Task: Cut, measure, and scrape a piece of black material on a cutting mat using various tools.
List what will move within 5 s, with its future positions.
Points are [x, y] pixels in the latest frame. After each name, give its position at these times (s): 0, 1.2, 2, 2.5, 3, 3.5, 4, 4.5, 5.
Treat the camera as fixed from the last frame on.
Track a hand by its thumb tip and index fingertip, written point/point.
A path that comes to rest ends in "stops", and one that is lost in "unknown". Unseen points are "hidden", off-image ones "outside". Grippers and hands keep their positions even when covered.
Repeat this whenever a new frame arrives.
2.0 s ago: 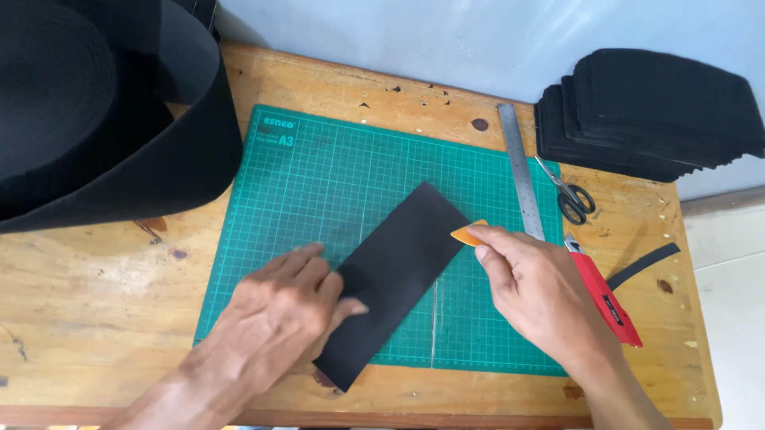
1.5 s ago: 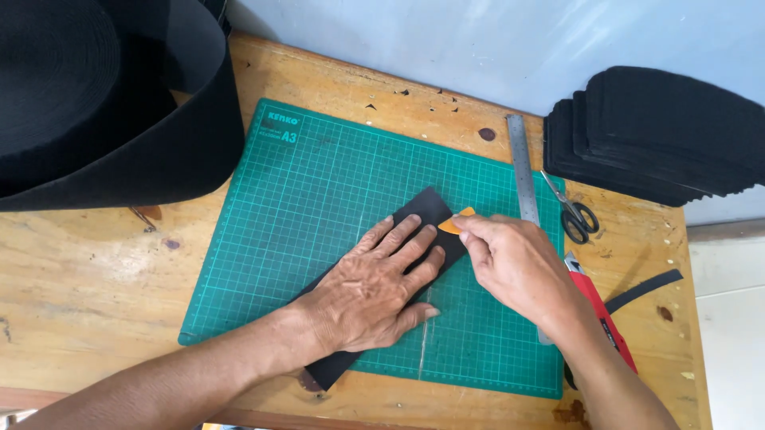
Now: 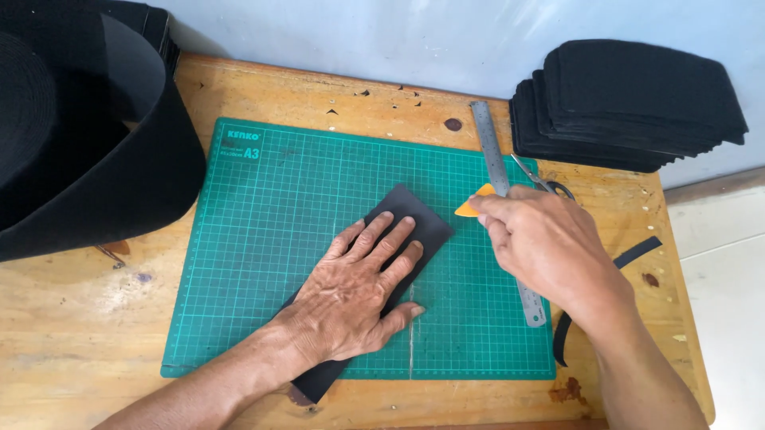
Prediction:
black rectangular sheet: [362, 289] [369, 244] [374, 273] [355, 283] [359, 232] [366, 218] [370, 222] stops
orange plastic scraper: [477, 204] [556, 184] [532, 200] stops
steel ruler: [504, 201] [504, 201] [504, 201] [506, 207] [506, 208] [504, 211] [504, 214] [526, 190] [382, 226]
left hand: [420, 311]/[421, 245] [382, 176]/[378, 152] [386, 208]/[393, 184] [365, 226]/[395, 217] [369, 192]/[407, 179] [427, 254]/[442, 207] [429, 257]/[437, 213] [495, 245]/[471, 238] [321, 253]/[307, 268]
right hand: [494, 216]/[469, 205] [554, 188]/[567, 175] [458, 211]/[451, 200] [511, 230]/[522, 216] [513, 235]/[521, 212] [514, 232]/[522, 212] [512, 235]/[525, 211] [503, 209]/[498, 210] [525, 204]/[539, 189]

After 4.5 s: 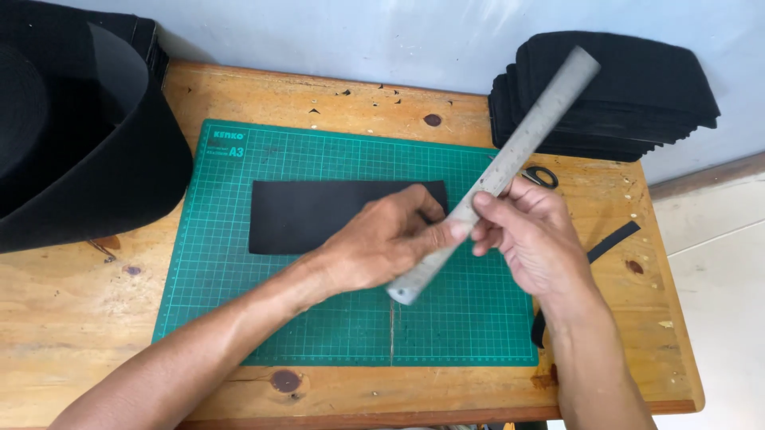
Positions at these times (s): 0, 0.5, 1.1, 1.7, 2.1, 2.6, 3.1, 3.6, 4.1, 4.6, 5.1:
steel ruler: [495, 178] [355, 217] [321, 229] [324, 232] [327, 234] [324, 236] [331, 238] [332, 239] [334, 239] [333, 239] [341, 239]
left hand: [459, 228]/[443, 226] [296, 243]/[284, 257] [258, 230]/[261, 235] [258, 234]/[266, 231] [260, 238]/[266, 232] [262, 238]/[269, 235] [242, 238]/[268, 232] [247, 242]/[262, 236] [234, 241]/[263, 238] [255, 246]/[257, 242] [286, 257]/[270, 229]
right hand: [473, 197]/[469, 199] [492, 191]/[504, 176] [443, 226]/[435, 228] [445, 231]/[437, 226] [447, 231]/[438, 227] [448, 233]/[438, 229] [450, 234]/[444, 224] stops

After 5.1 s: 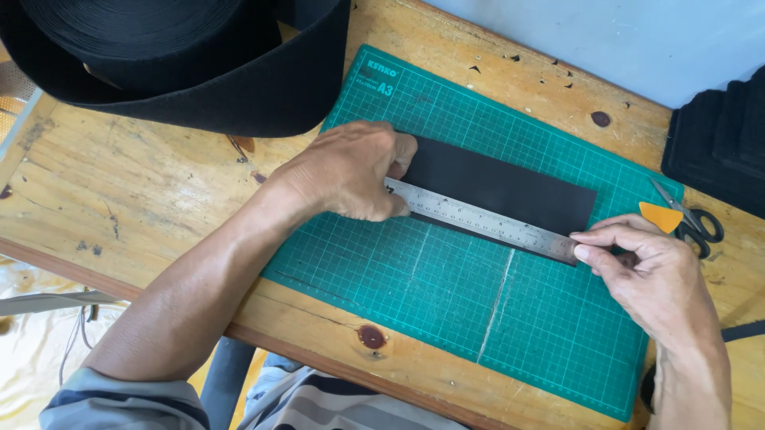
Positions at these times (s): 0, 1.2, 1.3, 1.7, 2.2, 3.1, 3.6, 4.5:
black rectangular sheet: [491, 197] [491, 197] [491, 197] [491, 197] [491, 197] [491, 197] [491, 197] [517, 200]
steel ruler: [459, 215] [463, 218] [461, 218] [458, 218] [456, 216] [448, 214] [450, 205] [465, 172]
left hand: [404, 216]/[395, 181] [405, 206]/[391, 189] [388, 194]/[389, 190] [369, 184]/[395, 185] [378, 189]/[391, 189] [374, 186]/[387, 193] [373, 178]/[370, 180] [381, 156]/[388, 154]
right hand: [580, 249]/[574, 240] [577, 249]/[573, 241] [578, 248]/[574, 243] [577, 251]/[574, 242] [580, 249]/[576, 240] [578, 248]/[571, 244] [610, 224]/[598, 217] [613, 235]/[601, 223]

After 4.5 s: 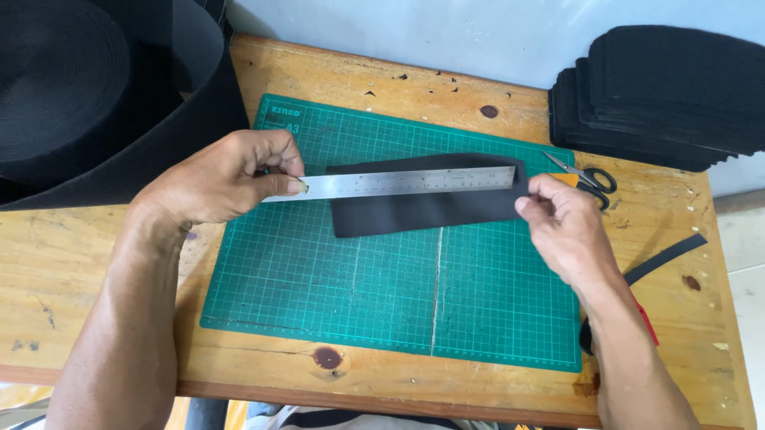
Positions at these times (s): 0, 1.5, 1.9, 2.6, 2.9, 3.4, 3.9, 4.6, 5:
black rectangular sheet: [430, 197] [425, 213] [409, 227] [409, 227] [409, 227] [415, 221] stops
steel ruler: [377, 184] [398, 198] [374, 216] [375, 229] [368, 243] [374, 231] [379, 218] [375, 230] [373, 233]
left hand: [297, 187]/[303, 184] [342, 187]/[342, 186] [308, 218]/[315, 215] [301, 220]/[306, 218] [304, 220]/[306, 219] [308, 212]/[308, 214] [311, 213]/[309, 218] [304, 224]/[306, 227] [310, 229]/[316, 231]
right hand: [526, 208]/[514, 199] [512, 243]/[520, 200] [513, 244]/[530, 203] [510, 229]/[505, 217] [507, 266]/[492, 265] [509, 196]/[497, 198] [506, 212]/[492, 203] [498, 229]/[491, 226] [498, 231]/[490, 225]

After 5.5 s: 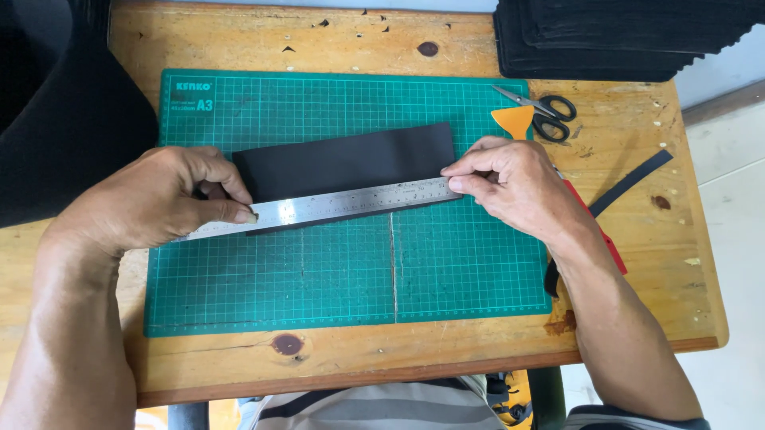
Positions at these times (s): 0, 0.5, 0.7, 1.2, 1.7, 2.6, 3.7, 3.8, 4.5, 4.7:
black rectangular sheet: [348, 177] [348, 177] [348, 177] [348, 177] [348, 177] [348, 177] [346, 187] [345, 185] [366, 124] [371, 122]
steel ruler: [318, 208] [327, 208] [331, 208] [330, 206] [331, 207] [317, 210] [305, 171] [307, 165] [287, 114] [316, 160]
left hand: [247, 219]/[253, 216] [243, 218]/[259, 213] [242, 217]/[263, 211] [245, 218]/[263, 209] [248, 220]/[265, 207] [247, 222]/[261, 215] [224, 183]/[228, 196] [222, 178]/[223, 194] [236, 159]/[212, 160] [253, 187]/[237, 189]
right hand: [453, 181]/[442, 177] [458, 186]/[450, 176] [461, 184]/[454, 174] [461, 185]/[455, 174] [461, 182]/[454, 173] [455, 183]/[445, 176] [448, 146]/[435, 137] [449, 147]/[441, 146] [455, 188]/[460, 184] [479, 151]/[472, 155]

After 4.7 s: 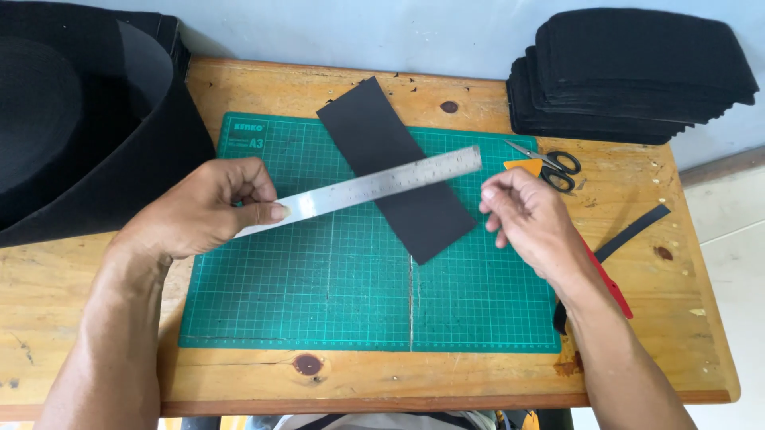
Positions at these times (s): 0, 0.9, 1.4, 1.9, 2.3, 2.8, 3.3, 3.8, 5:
black rectangular sheet: [394, 168] [394, 168] [394, 168] [394, 168] [394, 168] [394, 168] [394, 171] [398, 176] [389, 211]
steel ruler: [343, 195] [356, 273] [360, 278] [358, 278] [359, 278] [342, 239] [275, 179] [268, 179] [272, 165]
left hand: [287, 215]/[273, 216] [360, 276]/[366, 268] [363, 278]/[369, 272] [361, 278]/[369, 274] [360, 278]/[368, 274] [340, 239]/[345, 245] [273, 176]/[272, 164] [299, 186]/[284, 157] [380, 184]/[321, 141]
right hand: [488, 195]/[482, 199] [464, 207]/[456, 202] [468, 209]/[458, 208] [465, 210]/[458, 208] [465, 210]/[457, 208] [462, 213]/[468, 195] [447, 228]/[463, 199] [453, 235]/[456, 205] [421, 289]/[415, 275]

